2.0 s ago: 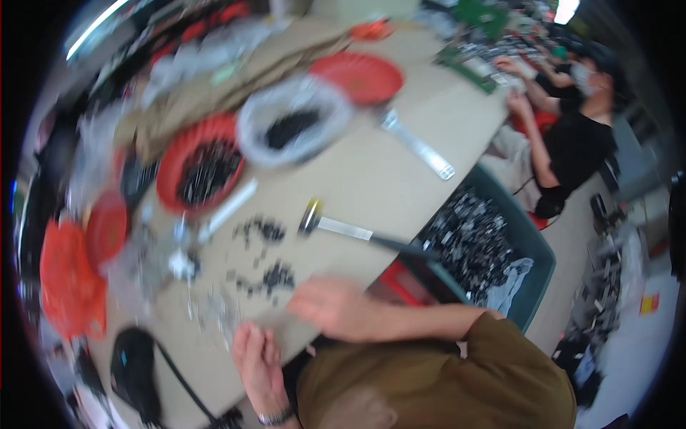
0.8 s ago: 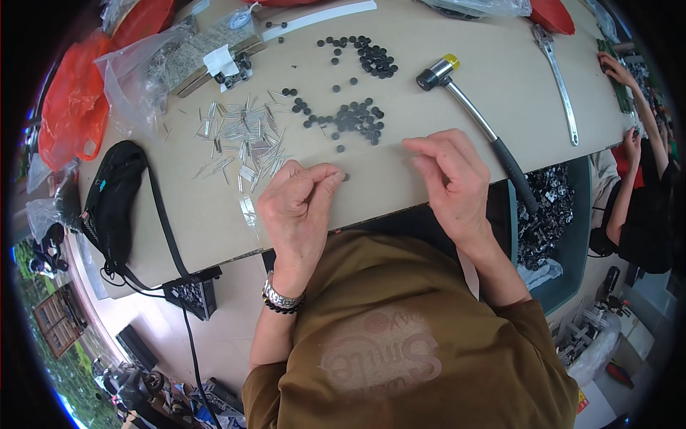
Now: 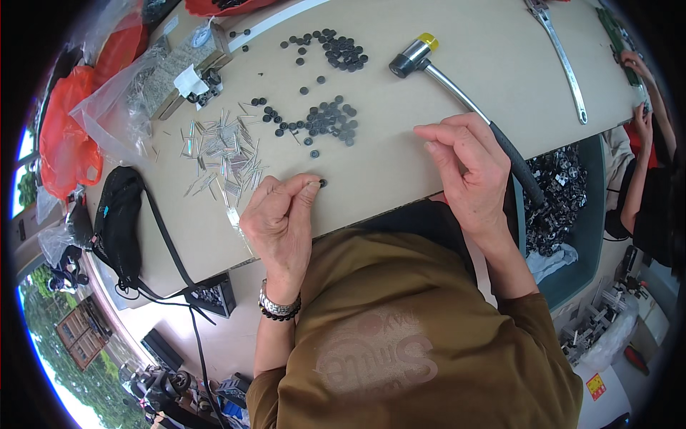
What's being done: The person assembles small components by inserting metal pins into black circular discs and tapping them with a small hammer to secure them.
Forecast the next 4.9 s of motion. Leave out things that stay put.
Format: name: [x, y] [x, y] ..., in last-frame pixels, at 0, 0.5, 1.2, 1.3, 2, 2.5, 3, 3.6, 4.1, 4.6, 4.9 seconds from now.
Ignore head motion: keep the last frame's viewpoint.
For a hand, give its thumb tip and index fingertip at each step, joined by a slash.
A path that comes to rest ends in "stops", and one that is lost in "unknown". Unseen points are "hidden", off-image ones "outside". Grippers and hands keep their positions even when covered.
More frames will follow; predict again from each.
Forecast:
left hand: [312, 183]/[307, 174] [313, 183]/[311, 177] [297, 194]/[300, 185] [294, 196]/[297, 188] [292, 195]/[291, 188] [291, 194]/[293, 189] [295, 196]/[292, 191] stops
right hand: [432, 144]/[426, 131] [425, 148]/[418, 135] [337, 135]/[331, 131] [329, 125]/[323, 120] [307, 116]/[297, 113] [303, 123]/[296, 120] [353, 176]/[340, 179] [360, 190]/[341, 191] [348, 187]/[336, 182] [301, 195]/[293, 190] [301, 195]/[295, 192]

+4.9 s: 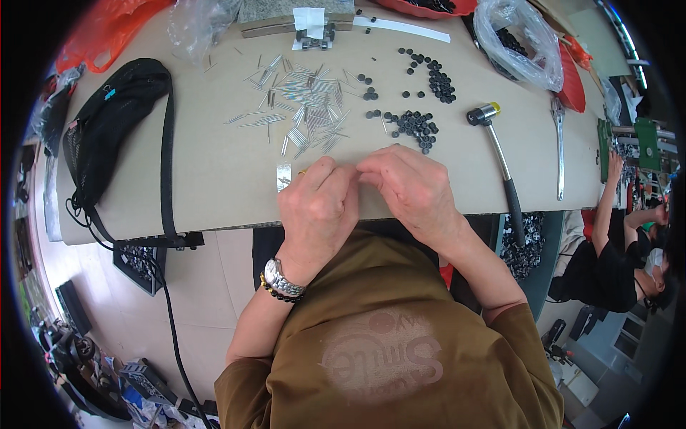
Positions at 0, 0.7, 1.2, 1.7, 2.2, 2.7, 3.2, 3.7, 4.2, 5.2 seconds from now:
small hammer with yellow and black head: [502, 164] [502, 164] [502, 164] [502, 164] [502, 164] [498, 153] [415, 183] [432, 174] [504, 155] [427, 170]
left hand: [344, 180]/[350, 172] [343, 180]/[347, 176] [344, 178]/[348, 175] [346, 177]/[350, 174] [346, 176]/[351, 172] [343, 167]/[342, 161] [344, 164]/[342, 161] [345, 168]/[344, 163] [349, 168]/[347, 166] [344, 163]/[341, 161]
right hand: [364, 176]/[367, 170] [372, 187]/[368, 175] [363, 176]/[362, 166] [361, 177]/[364, 166] [363, 175]/[363, 164] [495, 161]/[501, 136] [426, 196]/[402, 154] [442, 196]/[419, 146] [501, 161]/[507, 132] [441, 183]/[421, 141]

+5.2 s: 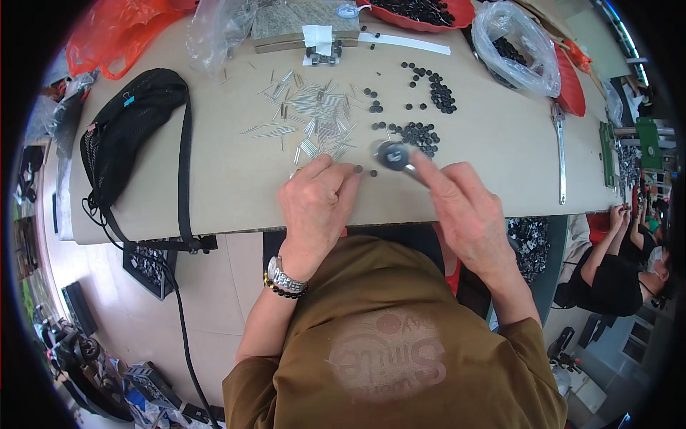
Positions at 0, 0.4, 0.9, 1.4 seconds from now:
small hammer with yellow and black head: [427, 181] [506, 171] stops
small black disc: [358, 168] [352, 180] [353, 169] [365, 181]
left hand: [351, 175]/[348, 174] [350, 183]/[346, 182] [350, 174]/[346, 171] [361, 185]/[359, 181]
right hand: [442, 193]/[421, 154] [500, 170]/[504, 143] unknown

